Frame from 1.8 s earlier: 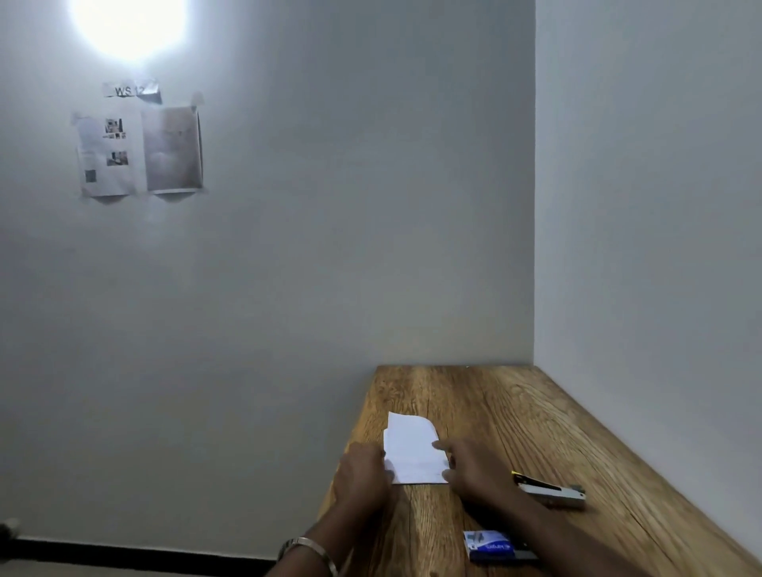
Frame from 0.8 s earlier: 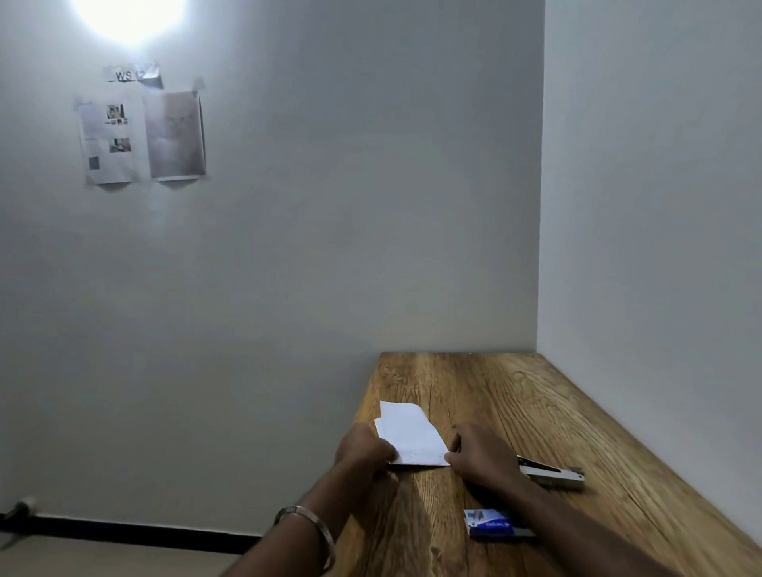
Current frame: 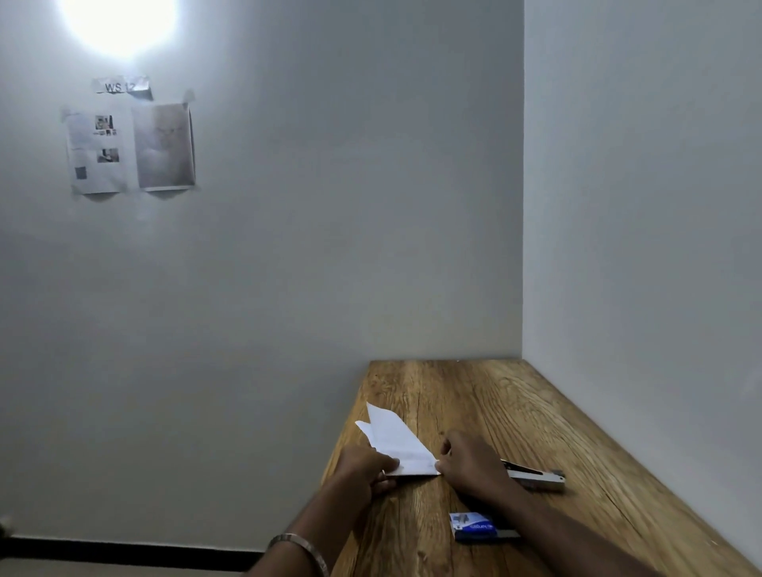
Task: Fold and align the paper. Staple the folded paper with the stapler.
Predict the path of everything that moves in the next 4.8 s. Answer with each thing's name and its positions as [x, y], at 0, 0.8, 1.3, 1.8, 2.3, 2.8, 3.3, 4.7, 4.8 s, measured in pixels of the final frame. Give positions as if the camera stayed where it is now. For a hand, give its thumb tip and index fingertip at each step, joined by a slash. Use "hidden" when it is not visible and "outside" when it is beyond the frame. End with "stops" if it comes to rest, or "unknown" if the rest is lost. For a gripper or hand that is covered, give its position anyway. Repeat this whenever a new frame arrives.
folded white paper: [398, 444] [398, 434] [416, 412] [417, 415] [419, 415] [414, 418] [402, 422] [396, 430] [394, 436]
yellow and silver stapler: [531, 477] [509, 458] [473, 464] [468, 455] [467, 454] [474, 452] [503, 448] [538, 480] [538, 480]
left hand: [400, 469]/[386, 465] [400, 464]/[390, 463] [425, 445]/[419, 443] [431, 448]/[424, 444] [431, 447]/[424, 443] [423, 448]/[415, 443] [408, 445]/[401, 444] [378, 457]/[382, 458] [370, 459]/[375, 459]
right hand: [435, 460]/[441, 451] [498, 470]/[495, 462] [450, 423]/[446, 463] [442, 418]/[440, 444] [441, 424]/[444, 446] [451, 411]/[443, 444] [498, 458]/[494, 453] [438, 448]/[434, 436] [431, 457]/[430, 444]

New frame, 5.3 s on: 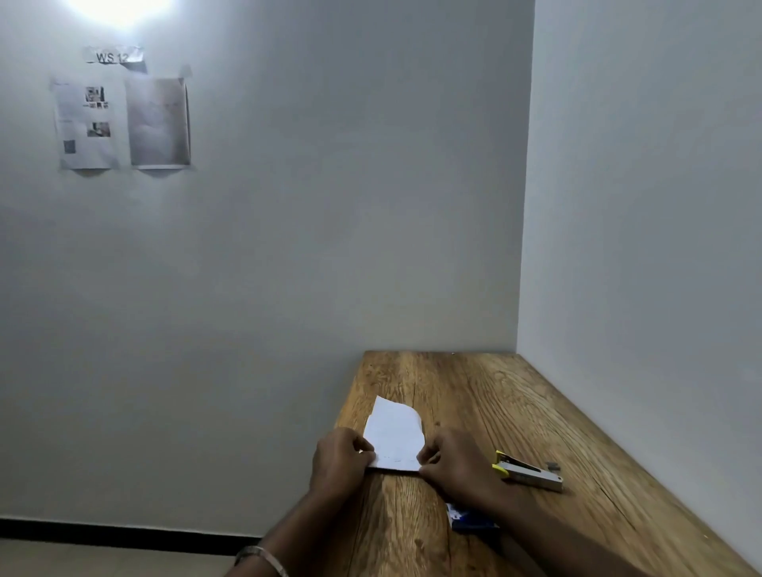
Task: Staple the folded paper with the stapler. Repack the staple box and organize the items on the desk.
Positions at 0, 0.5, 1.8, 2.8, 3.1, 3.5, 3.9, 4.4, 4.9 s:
folded white paper: [394, 435] [390, 434] [382, 359] stops
left hand: [371, 451]/[370, 448] [368, 449]/[373, 446] [379, 379]/[369, 377] [390, 399]/[370, 387] [393, 423]/[375, 423] [397, 455]/[392, 458] [399, 480]/[409, 473] [440, 510]/[425, 478] [465, 509]/[463, 486]
right hand: [422, 464]/[419, 455] [419, 459]/[422, 466] [387, 381]/[398, 368] [392, 399]/[406, 385] [403, 421]/[414, 404] [423, 451]/[430, 459] [450, 473]/[463, 496] [478, 529]/[467, 468] [495, 516]/[484, 476]

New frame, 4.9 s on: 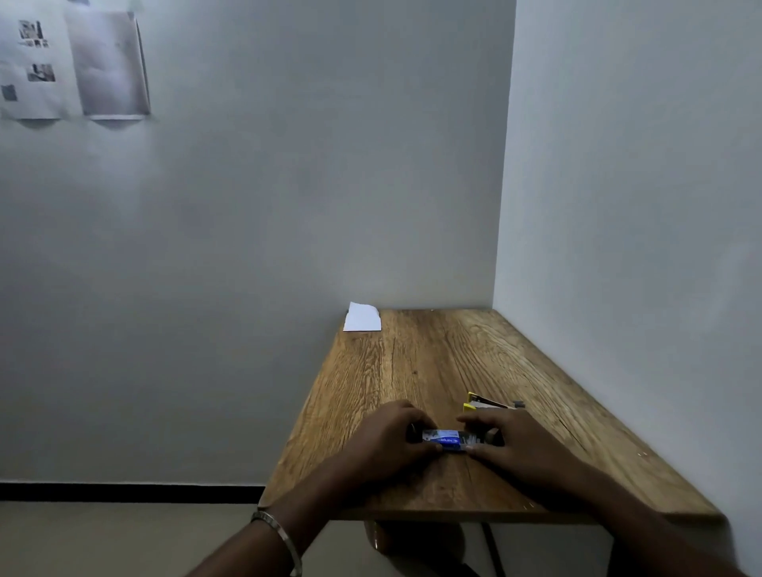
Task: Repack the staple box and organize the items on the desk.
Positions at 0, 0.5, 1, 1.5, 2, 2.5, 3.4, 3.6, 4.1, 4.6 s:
blue staple box: [445, 440] [427, 422] stops
small strip of staples: [519, 404] [519, 404] [519, 404] [517, 402] [459, 392] [448, 418] hidden hidden hidden hidden
left hand: [437, 442]/[437, 423] [421, 425]/[417, 410] [420, 427]/[417, 398] [422, 428]/[420, 403] [421, 428]/[419, 407] [420, 428]/[418, 407] stops
right hand: [464, 447]/[455, 413] [445, 428]/[438, 396] [536, 392]/[528, 380] [513, 406]/[511, 404] [462, 393]/[457, 386] [444, 409]/[442, 390] [456, 428]/[452, 418] [451, 426]/[449, 419] [460, 429]/[449, 414] [461, 428]/[447, 404]

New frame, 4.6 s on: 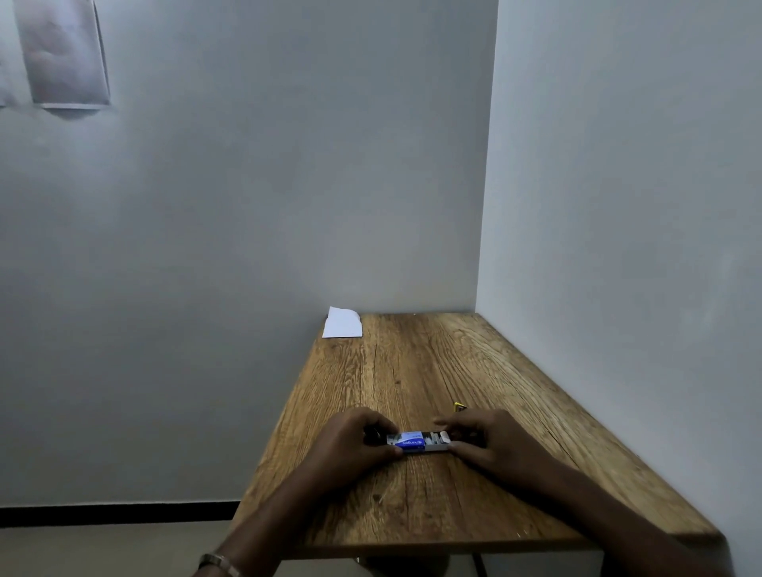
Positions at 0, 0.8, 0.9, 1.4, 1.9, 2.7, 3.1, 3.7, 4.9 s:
yellow and silver stapler: [462, 408] [462, 408] [462, 408] [471, 418] [476, 418] [435, 414] [443, 412] [443, 412] [451, 395]
blue staple box: [413, 441] [406, 442] [407, 443] [408, 442] [408, 443] [408, 442] [406, 446] [442, 399] [449, 386]
left hand: [400, 447]/[399, 429] [400, 447]/[399, 427] [400, 447]/[399, 427] [405, 449]/[399, 422] [408, 454]/[401, 421] [410, 452]/[402, 415] [391, 449]/[393, 433] [431, 403]/[425, 385] [431, 394]/[433, 385]
right hand: [448, 445]/[433, 419] [421, 446]/[415, 393] [424, 447]/[417, 393] [453, 425]/[447, 395] [469, 419]/[472, 396] [427, 425]/[421, 394] [413, 448]/[405, 422] [449, 400]/[444, 382] [467, 392]/[458, 381]

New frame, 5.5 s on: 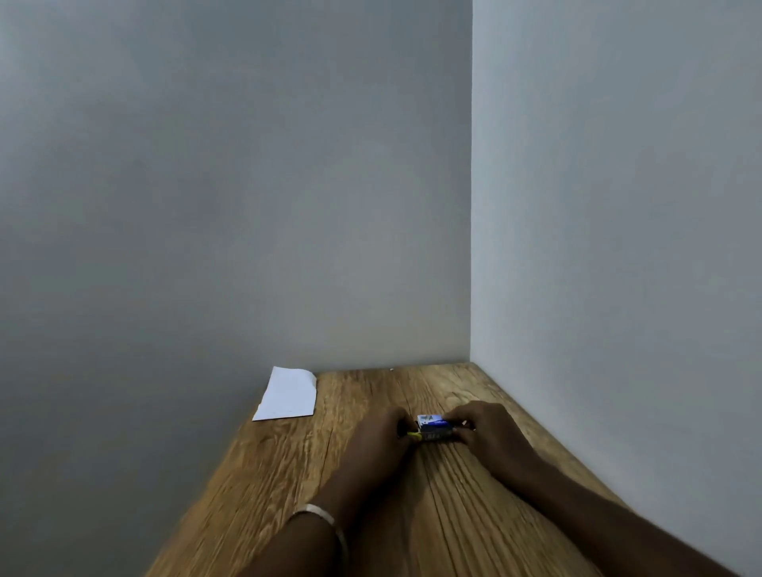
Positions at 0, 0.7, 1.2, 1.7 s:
yellow and silver stapler: [437, 434] [414, 382] stops
blue staple box: [433, 422] [413, 375] stops
left hand: [415, 434]/[415, 424] [398, 382]/[398, 378] [398, 381]/[397, 373] [400, 381]/[394, 364]
right hand: [452, 430]/[443, 414] [427, 379]/[422, 370] [428, 376]/[422, 366] [427, 382]/[428, 353]

